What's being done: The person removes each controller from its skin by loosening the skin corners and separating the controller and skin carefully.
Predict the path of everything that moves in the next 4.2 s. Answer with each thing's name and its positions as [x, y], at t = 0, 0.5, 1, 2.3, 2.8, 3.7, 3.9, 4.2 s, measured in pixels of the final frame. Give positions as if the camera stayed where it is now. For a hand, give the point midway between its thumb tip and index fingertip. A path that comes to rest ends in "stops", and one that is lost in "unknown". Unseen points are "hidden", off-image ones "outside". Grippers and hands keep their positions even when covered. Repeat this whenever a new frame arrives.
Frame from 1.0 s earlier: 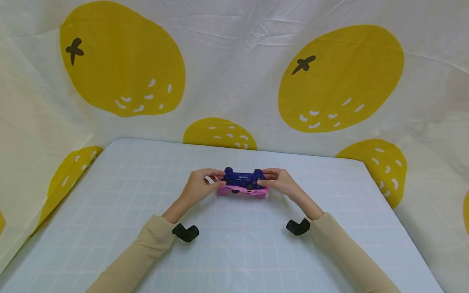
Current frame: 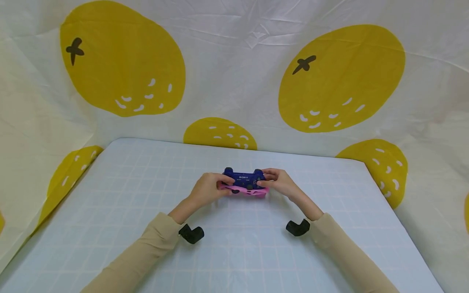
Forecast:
left hand: [232, 190] [235, 188] [235, 190] [233, 191] [232, 194] [230, 198] stops

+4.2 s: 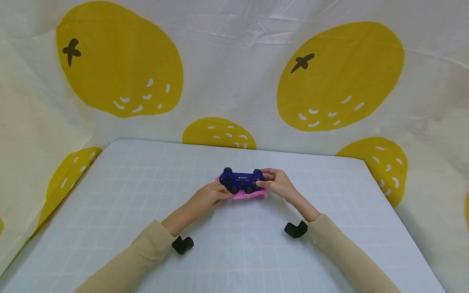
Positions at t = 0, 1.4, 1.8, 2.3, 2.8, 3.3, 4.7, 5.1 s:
left hand: [228, 199] [216, 180] [217, 183] [216, 181] [216, 184] [215, 183] [216, 184] [214, 187]

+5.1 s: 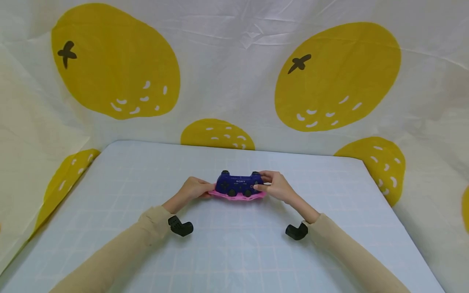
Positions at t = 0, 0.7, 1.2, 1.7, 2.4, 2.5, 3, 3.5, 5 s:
left hand: [212, 189] [210, 194] [212, 188] [214, 189] [213, 190] [213, 190] [211, 193] [211, 196] [224, 179]

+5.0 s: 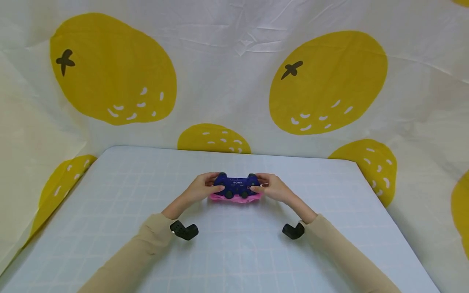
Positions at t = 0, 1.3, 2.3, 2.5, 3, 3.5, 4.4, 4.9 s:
right hand: [253, 182] [261, 193] [260, 193] [259, 193] [260, 196] [261, 200] [262, 200] [262, 196]

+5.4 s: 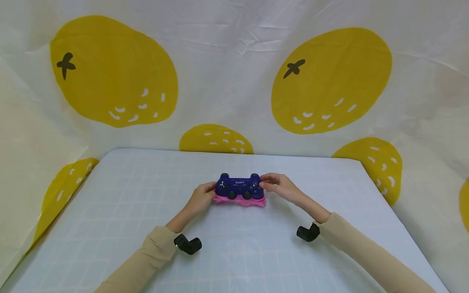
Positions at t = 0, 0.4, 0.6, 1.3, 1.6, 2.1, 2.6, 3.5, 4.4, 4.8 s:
left hand: [216, 189] [215, 189] [212, 191] [213, 196] [213, 195] [213, 195] [213, 198] [211, 204] [211, 195] [214, 200]

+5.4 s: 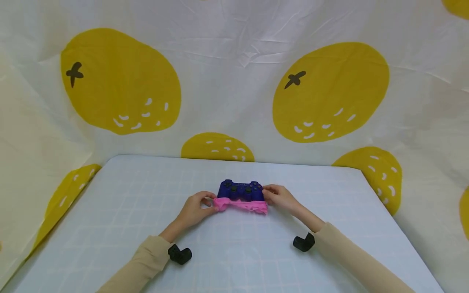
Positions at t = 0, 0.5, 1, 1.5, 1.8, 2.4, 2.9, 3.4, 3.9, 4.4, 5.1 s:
right hand: [262, 192] [265, 206] [263, 211] [265, 211] [265, 212] [265, 213] [265, 212] [266, 212] [266, 213] [266, 216] [266, 217]

